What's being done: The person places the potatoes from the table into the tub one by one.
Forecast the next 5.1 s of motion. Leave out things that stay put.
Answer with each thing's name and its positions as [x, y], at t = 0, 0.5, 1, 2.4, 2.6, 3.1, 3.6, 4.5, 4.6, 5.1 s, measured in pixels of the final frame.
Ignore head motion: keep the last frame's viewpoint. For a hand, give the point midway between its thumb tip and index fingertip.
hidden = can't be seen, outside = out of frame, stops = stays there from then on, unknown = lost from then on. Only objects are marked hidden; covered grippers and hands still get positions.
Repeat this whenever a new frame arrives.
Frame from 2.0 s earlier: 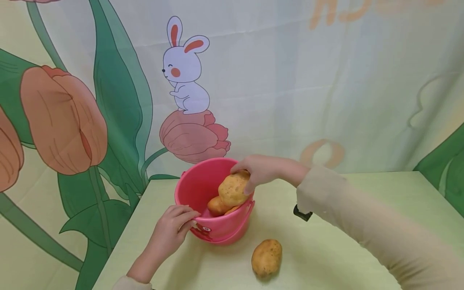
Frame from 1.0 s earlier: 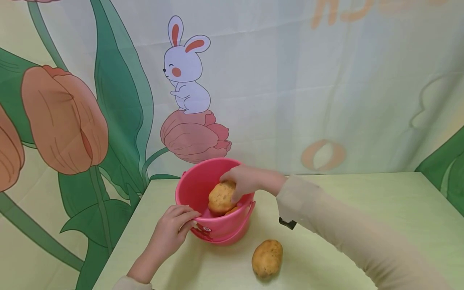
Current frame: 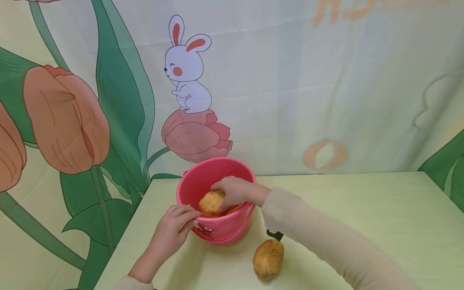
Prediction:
yellow potato: [213, 202] [208, 203] [204, 202] [208, 212] stops
right hand: [216, 197] [211, 197] [209, 198] [215, 199] [216, 200] [217, 199] [225, 196] [247, 197] [248, 197] [256, 209]

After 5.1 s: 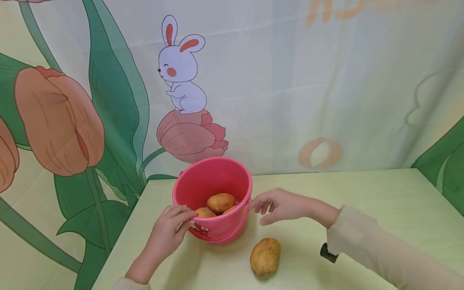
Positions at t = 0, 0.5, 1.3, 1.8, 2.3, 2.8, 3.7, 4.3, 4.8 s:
large yellow potato: [265, 257] [265, 257] [265, 257] [265, 257] [265, 258] [264, 258] [267, 253] [268, 248] [270, 242]
right hand: [252, 210] [258, 220] [263, 232] [263, 236] [262, 240] [263, 242] [266, 237] [267, 233] [269, 227]

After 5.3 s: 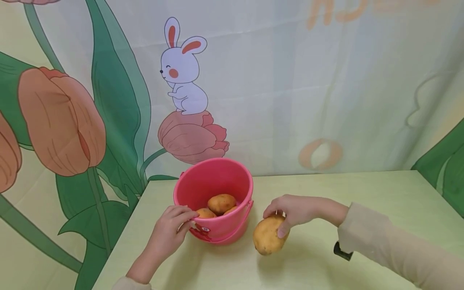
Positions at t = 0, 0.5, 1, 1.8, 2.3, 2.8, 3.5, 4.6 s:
large yellow potato: [270, 234] [268, 224] [263, 213] [257, 195] [247, 187] [239, 184] [233, 187] [224, 195]
right hand: [269, 221] [267, 212] [262, 202] [255, 186] [246, 179] [239, 175] [232, 178] [225, 186]

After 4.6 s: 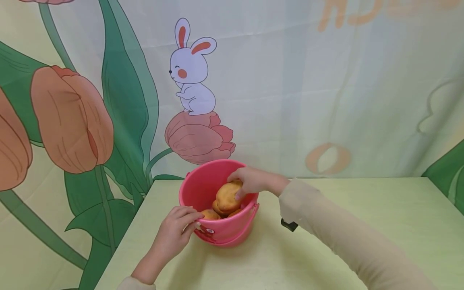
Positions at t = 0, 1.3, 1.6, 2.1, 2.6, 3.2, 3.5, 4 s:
right hand: [231, 187] [227, 197] [227, 198] [227, 196] [229, 195] [233, 192] [242, 186] [254, 182]

